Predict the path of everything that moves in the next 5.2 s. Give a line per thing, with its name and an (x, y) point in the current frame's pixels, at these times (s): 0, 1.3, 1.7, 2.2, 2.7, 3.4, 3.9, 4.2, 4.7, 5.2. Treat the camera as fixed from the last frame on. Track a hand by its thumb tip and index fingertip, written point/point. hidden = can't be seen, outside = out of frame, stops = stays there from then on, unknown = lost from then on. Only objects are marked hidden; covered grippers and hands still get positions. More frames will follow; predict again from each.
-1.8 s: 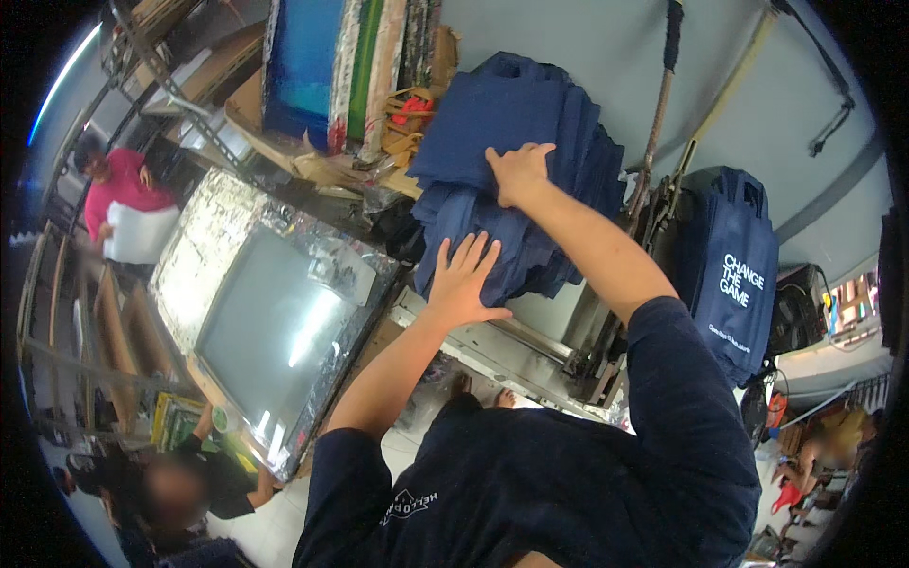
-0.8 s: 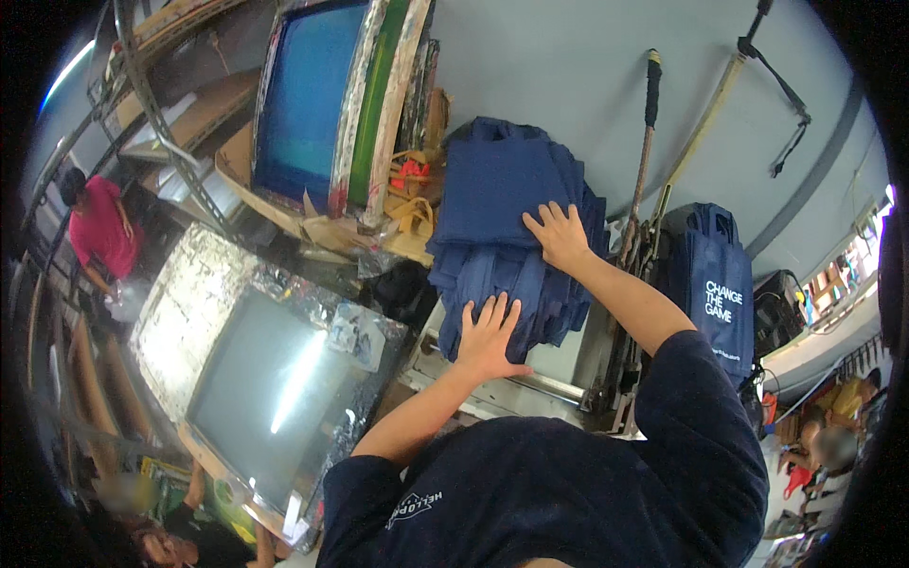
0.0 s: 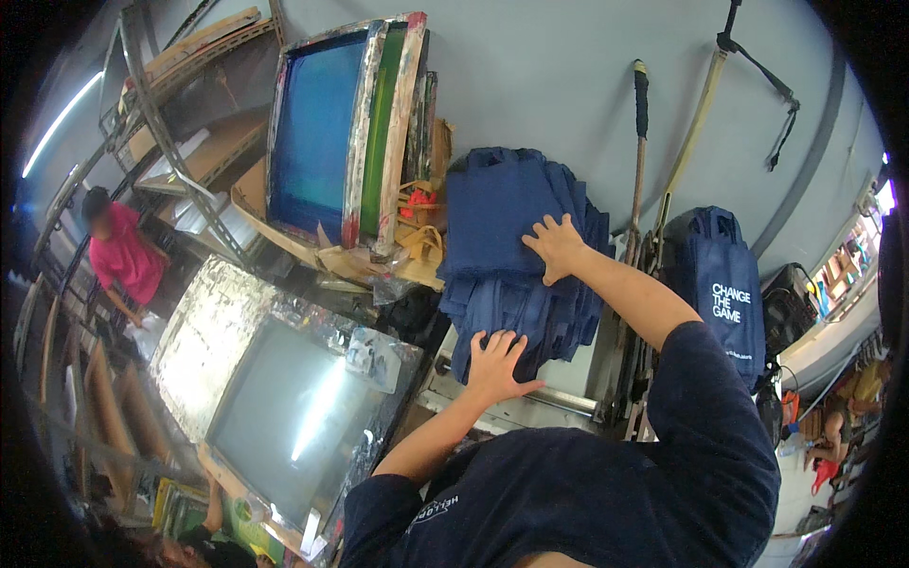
stack of plain navy tote bags: (500, 216) (438, 82) (418, 121) (514, 177) (505, 258) (457, 239) (462, 260) (464, 256) (466, 261) (445, 243)
left hand: (542, 383)/(524, 340) (434, 148)/(314, 107) (424, 143)/(368, 83) (575, 220)/(569, 159) (470, 235)/(458, 239) (431, 245)/(433, 250) (429, 245)/(426, 252) (433, 244)/(432, 251) (435, 246)/(434, 252) (424, 248)/(424, 252)
right hand: (551, 279)/(529, 237) outside outside (571, 146)/(564, 146) (565, 190)/(580, 203) (502, 232)/(539, 215) (519, 244)/(550, 247) (525, 236)/(553, 248) (526, 244)/(546, 260) (499, 238)/(528, 227)

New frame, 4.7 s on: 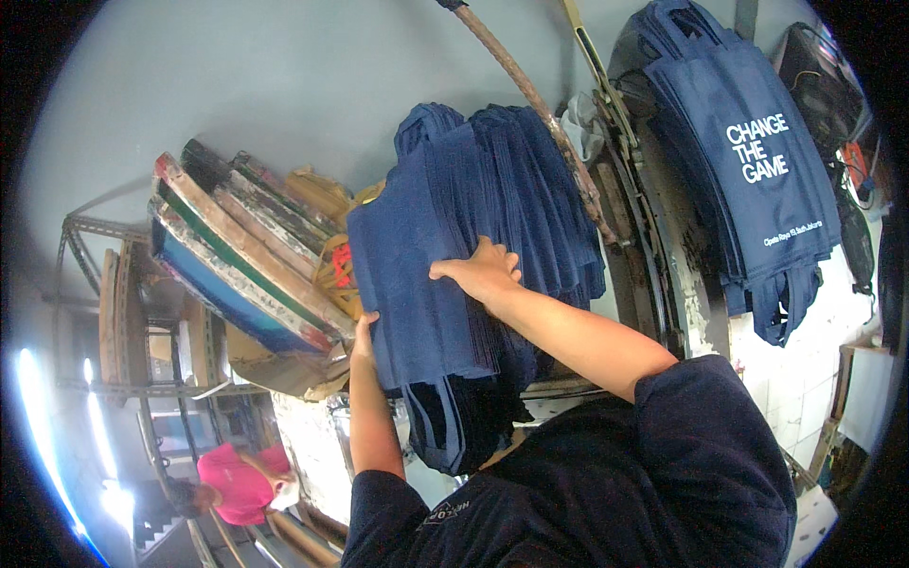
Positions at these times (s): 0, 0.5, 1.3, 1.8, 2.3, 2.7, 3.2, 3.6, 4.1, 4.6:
stack of plain navy tote bags: (422, 284) (391, 287) (432, 285) (300, 352) outside outside outside outside outside outside
left hand: (376, 315)/(387, 304) (372, 318)/(382, 306) (384, 299)/(395, 291) (289, 373)/(317, 317) outside/(345, 529) outside outside outside outside outside
right hand: (436, 278)/(483, 248) (393, 317)/(422, 259) (432, 272)/(475, 204) (225, 357)/(256, 298) outside/(297, 532) outside outside outside outside outside

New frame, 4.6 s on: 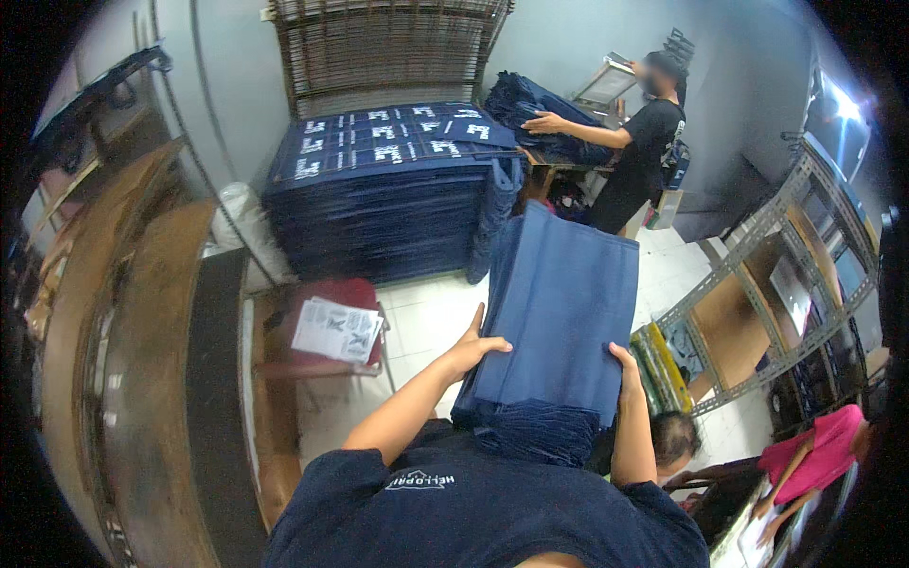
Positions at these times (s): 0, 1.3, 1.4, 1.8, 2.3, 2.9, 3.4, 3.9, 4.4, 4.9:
stack of plain navy tote bags: (554, 324) (600, 119) (598, 110) (557, 58) (522, 92) stops
navy tote bag with white lettering: (476, 132) (476, 132) (476, 132) (476, 132) (476, 132) (476, 132) (476, 132) (476, 132) (464, 148) (472, 142)
left hand: (513, 347)/(484, 308) (582, 99)/(583, 89) (584, 87)/(592, 86) (569, 40)/(579, 20) (533, 106)/(509, 84) (567, 151)/(535, 131) (581, 178)/(546, 161) (555, 213)/(524, 218) (524, 190)/(500, 196) (509, 162)/(491, 172)
right hand: (612, 343)/(595, 344) (617, 130)/(613, 134) (612, 122)/(608, 125) (561, 68)/(566, 72) (535, 90)/(535, 107) (529, 86)/(521, 92) (540, 123)/(533, 128) (527, 153)/(524, 161) (499, 146)/(503, 150) (500, 143)/(498, 141)

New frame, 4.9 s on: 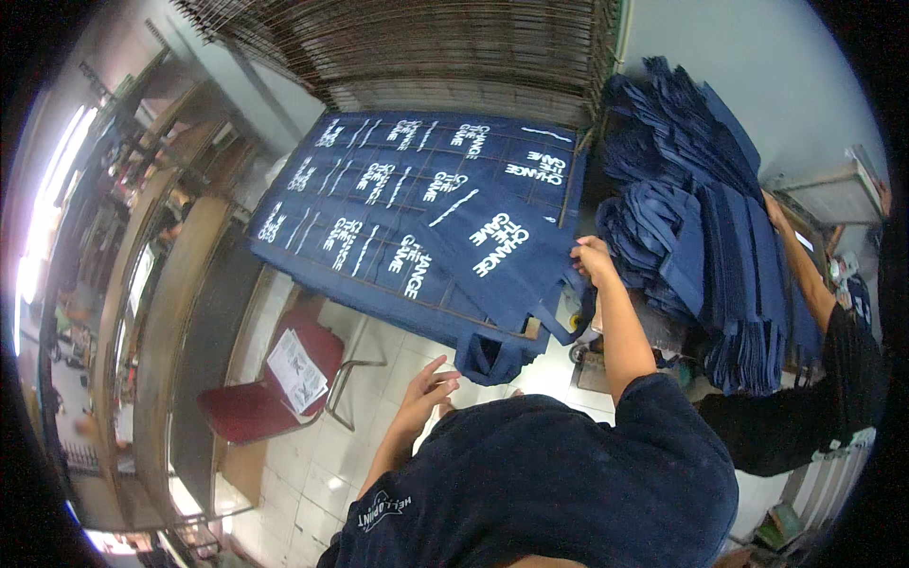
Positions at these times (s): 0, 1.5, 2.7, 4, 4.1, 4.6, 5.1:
stack of plain navy tote bags: (703, 125) (703, 128) (684, 130) stops
navy tote bag with white lettering: (497, 247) (501, 241) (501, 241) (295, 287) (283, 266) (221, 227) (286, 169)
left hand: (452, 380)/(443, 359) (333, 446)/(331, 448) (684, 361)/(686, 331) (238, 215)/(247, 221) (221, 191)/(232, 200) (165, 205)/(172, 200) (235, 156)/(249, 151)
right hand: (572, 252)/(575, 244) (707, 150)/(710, 129) (790, 337)/(799, 308) (237, 180)/(223, 179) (225, 169)/(209, 153) (312, 248)/(287, 277) (338, 171)/(350, 147)

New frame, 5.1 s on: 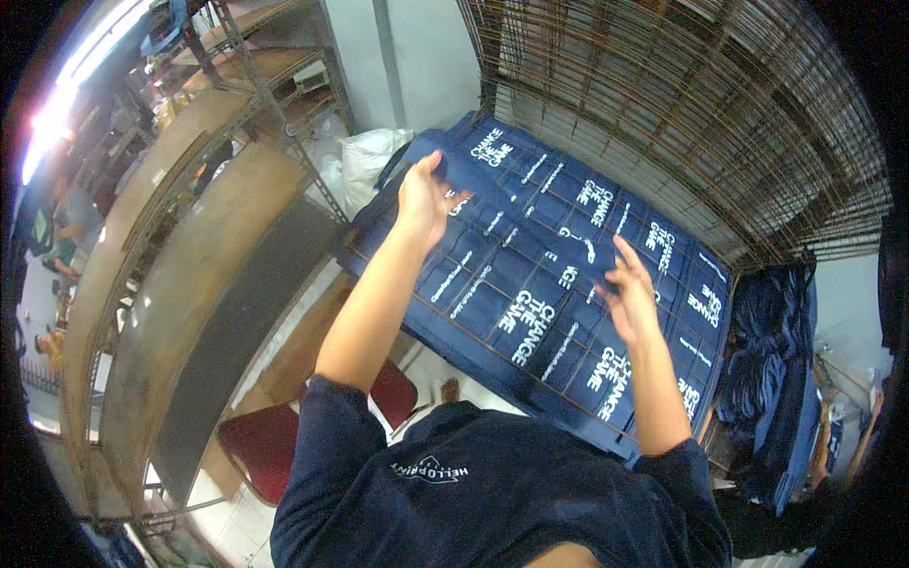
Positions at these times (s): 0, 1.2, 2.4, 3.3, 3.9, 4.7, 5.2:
navy tote bag with white lettering: (518, 220) (496, 151) stops
navy tote bag with white lettering: hidden hidden hidden hidden hidden (786, 413) (776, 390)
left hand: (431, 150)/(445, 148) (335, 406)/(330, 404) (427, 397)/(423, 397) (475, 437)/(462, 426) (455, 464)/(443, 457) (483, 439)/(480, 427) (665, 423)/(677, 428)
right hand: (609, 274)/(614, 238) (534, 183)/(549, 177) (711, 361)/(733, 341) (730, 412)/(738, 408) (768, 419)/(771, 407) (779, 459)/(775, 455) (821, 412)/(826, 405)

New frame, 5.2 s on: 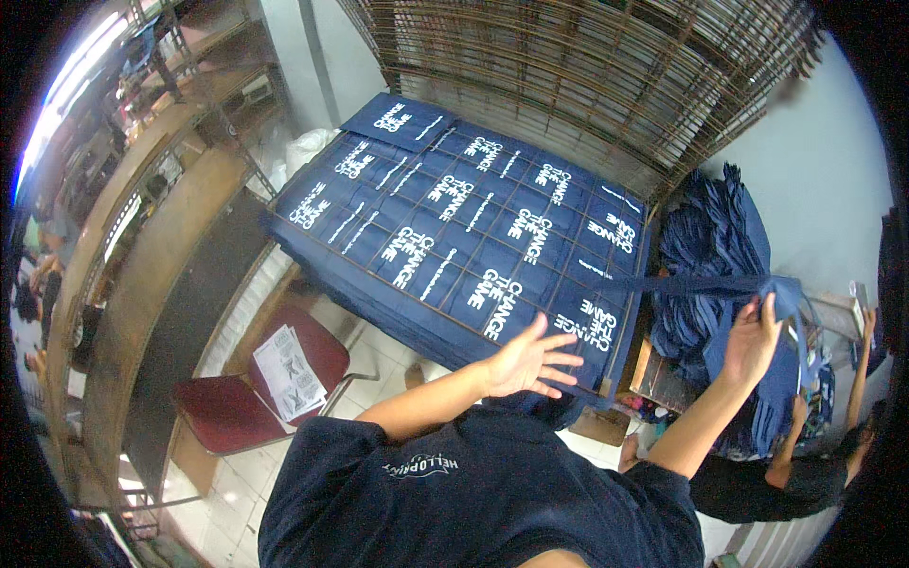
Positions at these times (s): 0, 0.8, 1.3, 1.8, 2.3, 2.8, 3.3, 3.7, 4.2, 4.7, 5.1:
navy tote bag with white lettering: (696, 287) (681, 269) (671, 293) (587, 191) (480, 155) (492, 141) stops
left hand: (538, 318)/(574, 339) (410, 146)/(417, 156) (424, 139)/(429, 153) (431, 231)/(451, 286) (410, 168)/(428, 156) (435, 151)/(435, 141) (435, 155)/(434, 147) (429, 152)/(426, 133) (402, 222)/(402, 197) (440, 274)/(449, 246) (447, 318)/(452, 288)
right hand: (770, 303)/(776, 296) (758, 324)/(771, 313) (753, 346)/(773, 344) (659, 169)/(676, 159) (573, 155)/(589, 138) (533, 194)/(558, 184) (531, 194)/(567, 189) (543, 204)/(571, 205) (628, 290)/(645, 294) (725, 388)/(729, 394) (766, 435)/(748, 409)

